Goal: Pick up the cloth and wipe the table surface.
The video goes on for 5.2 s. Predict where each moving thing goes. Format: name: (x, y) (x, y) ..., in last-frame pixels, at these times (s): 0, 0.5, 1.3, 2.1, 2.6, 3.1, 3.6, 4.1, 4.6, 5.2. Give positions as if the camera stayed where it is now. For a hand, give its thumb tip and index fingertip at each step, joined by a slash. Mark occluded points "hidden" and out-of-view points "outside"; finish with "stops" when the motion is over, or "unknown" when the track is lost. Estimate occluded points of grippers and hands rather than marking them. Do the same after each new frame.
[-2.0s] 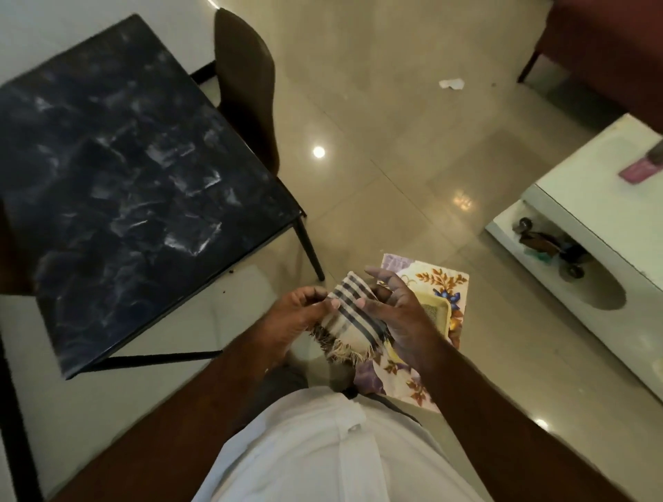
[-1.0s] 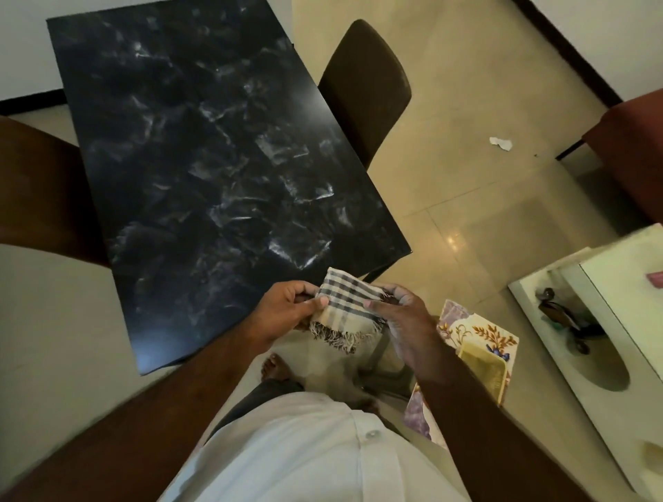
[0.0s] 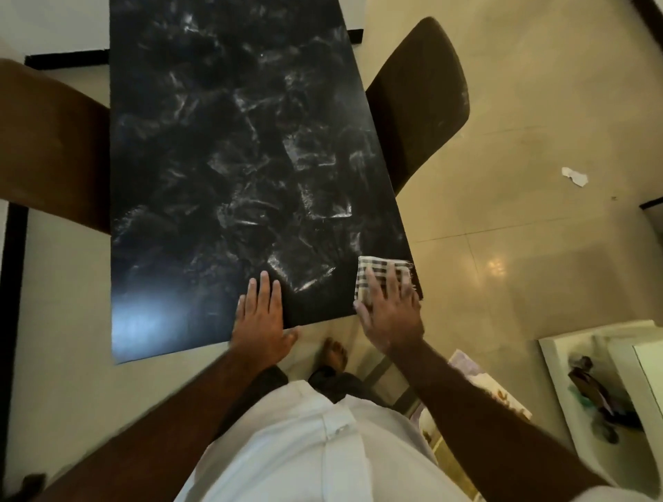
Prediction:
checked cloth with fringe: (382, 282) (375, 256) (320, 280) (302, 289) (307, 286) (312, 295) (289, 272) (221, 287) (297, 286) (271, 262)
left hand: (301, 325)/(275, 278) (286, 327)/(272, 284) (284, 333)/(274, 278) (285, 333)/(266, 276) (333, 303)/(312, 267) (333, 310)/(323, 275) (310, 280)/(297, 249) (246, 293)/(229, 264) (316, 301)/(308, 267) (293, 267)/(278, 236)
right hand: (359, 304)/(375, 273) (332, 284)/(359, 247) (288, 324)/(301, 275) (288, 327)/(288, 284) (354, 295)/(369, 263) (372, 296)/(389, 268) (341, 300)/(349, 266) stops

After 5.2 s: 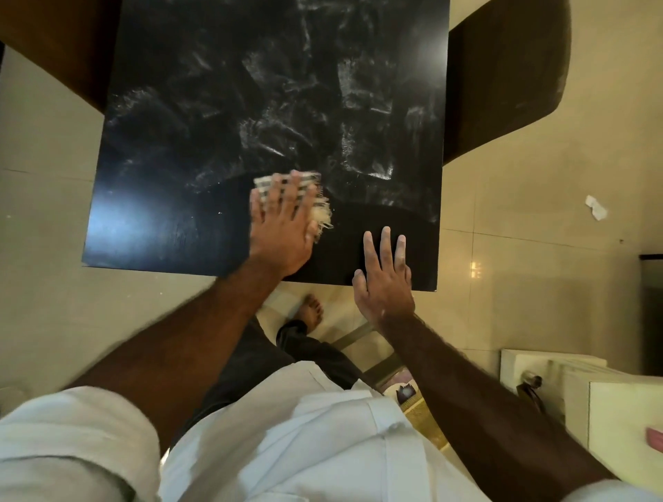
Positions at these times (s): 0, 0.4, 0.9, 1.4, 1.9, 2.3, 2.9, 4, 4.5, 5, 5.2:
checked cloth with fringe: (291, 205) (276, 246) (257, 215) (156, 220) (165, 233) (124, 170) (158, 196) (229, 205) (143, 198) (240, 176) (194, 196)
left hand: (313, 218)/(307, 178) (292, 267)/(294, 227) (280, 233)/(271, 191) (178, 234)/(162, 196) (180, 258)/(178, 216) (147, 186)/(133, 145) (114, 210)/(111, 171) (146, 251)/(107, 175) (132, 261)/(106, 174) (135, 269)/(106, 172) (146, 247)/(105, 173)
right hand: (360, 271)/(371, 235) (361, 273)/(372, 237) (314, 261)/(332, 225) (274, 250)/(296, 211) (257, 233)/(285, 200) (242, 232)/(276, 200) (123, 220)/(147, 176) (199, 220)/(214, 185) (101, 227)/(107, 184) (209, 184)/(229, 155) (161, 213)/(171, 175)

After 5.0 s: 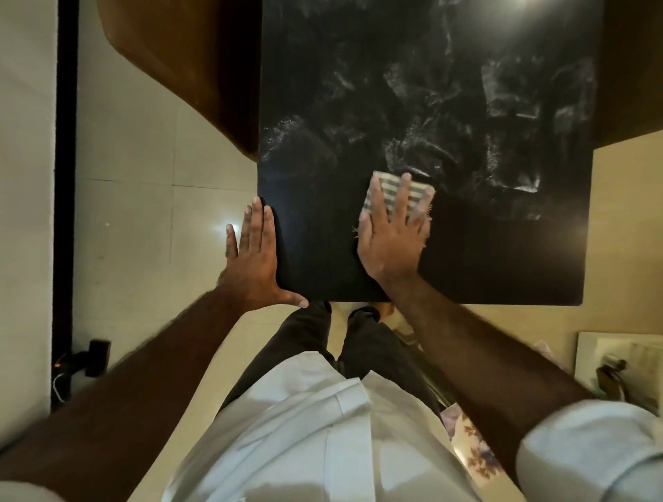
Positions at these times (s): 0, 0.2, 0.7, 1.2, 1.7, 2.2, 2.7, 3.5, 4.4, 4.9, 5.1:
checked cloth with fringe: (397, 205) (355, 229) (447, 222) (525, 237) (536, 243) (526, 217) (537, 187) (495, 195) (411, 242) (423, 211) (361, 252)
left hand: (312, 305)/(270, 210) (320, 283)/(270, 211) (375, 260)/(352, 210) (430, 262)/(402, 207) (467, 272)/(445, 205) (481, 272)/(454, 203) (482, 272)/(448, 201) (420, 278)/(375, 212) (363, 285)/(330, 213) (340, 288)/(300, 218) (327, 296)/(287, 224)
right hand: (367, 215)/(383, 183) (325, 248)/(331, 209) (415, 229)/(433, 200) (492, 242)/(511, 211) (505, 252)/(521, 220) (493, 227)/(507, 194) (508, 189)/(529, 164) (462, 200)/(484, 169) (379, 257)/(391, 221) (392, 215)/(414, 184) (331, 276)/(336, 235)

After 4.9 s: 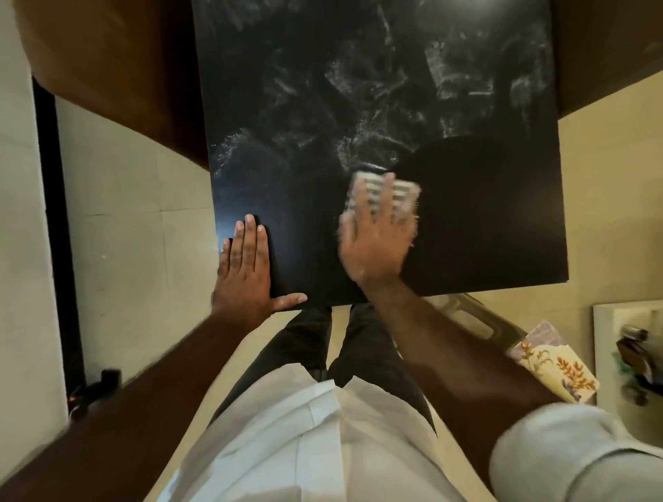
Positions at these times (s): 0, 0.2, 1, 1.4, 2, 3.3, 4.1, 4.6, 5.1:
checked cloth with fringe: (381, 205) (324, 256) (324, 276) (419, 218) (300, 243) (224, 146) (333, 160) (406, 170) (430, 179)
left hand: (306, 294)/(258, 229) (293, 304)/(246, 237) (289, 312)/(247, 239) (291, 310)/(248, 239) (329, 264)/(295, 218) (252, 142)/(215, 115) (362, 151)/(323, 127) (376, 182)/(346, 148) (334, 202)/(305, 172)
right hand: (350, 214)/(368, 180) (297, 283)/(296, 242) (299, 304)/(295, 263) (386, 224)/(406, 192) (351, 239)/(367, 199) (365, 231)/(384, 193) (423, 232)/(425, 185) (400, 205)/(404, 157) (401, 208)/(401, 165)

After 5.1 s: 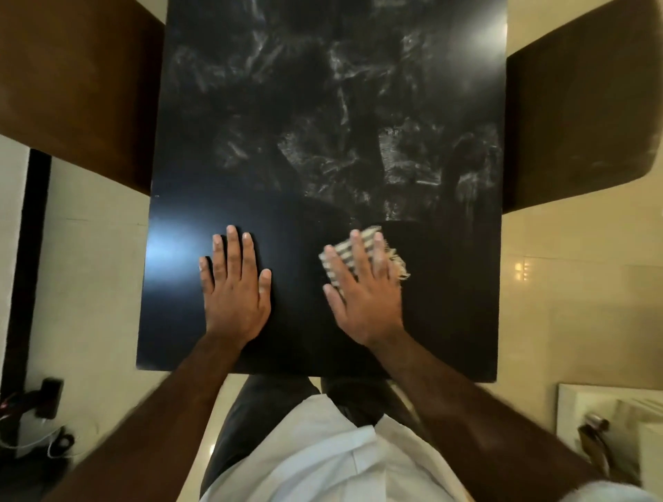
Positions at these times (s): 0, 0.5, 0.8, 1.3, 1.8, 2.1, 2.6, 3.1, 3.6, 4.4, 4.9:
checked cloth with fringe: (362, 263) (331, 248) (444, 262) (398, 281) (393, 227) (381, 266) (310, 230) (383, 251) (255, 275) (205, 230) (192, 246)
left hand: (265, 270)/(241, 236) (266, 270)/(243, 236) (266, 270)/(243, 236) (266, 270)/(242, 236) (267, 270)/(242, 236) (267, 270)/(243, 237) (264, 274)/(244, 236) (185, 285)/(163, 247) (164, 297)/(145, 258) (163, 293)/(134, 260) (158, 292)/(131, 260)
right hand: (329, 286)/(335, 245) (296, 281)/(298, 239) (404, 279)/(418, 239) (365, 310)/(365, 271) (352, 246)/(366, 206) (347, 290)/(352, 251) (272, 247)/(283, 207) (348, 245)/(375, 218) (222, 299)/(227, 258) (180, 256)/(176, 216) (169, 277)/(157, 240)

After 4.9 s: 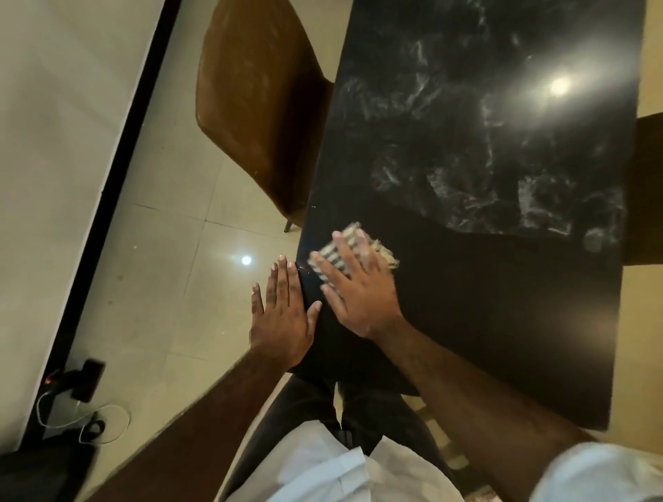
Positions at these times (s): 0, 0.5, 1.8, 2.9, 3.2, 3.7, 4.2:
checked cloth with fringe: (351, 260) (362, 211) (359, 193) (532, 228) (549, 254) (540, 228) (575, 230)
left hand: (317, 298)/(287, 264) (363, 282)/(329, 242) (376, 271)/(338, 231) (451, 251)/(421, 208) (464, 252)/(432, 209) stops
right hand: (325, 286)/(319, 249) (336, 233)/(330, 202) (342, 217)/(328, 186) (504, 236)/(514, 202) (519, 267)/(528, 232) (511, 234)/(526, 201) (546, 223)/(573, 201)

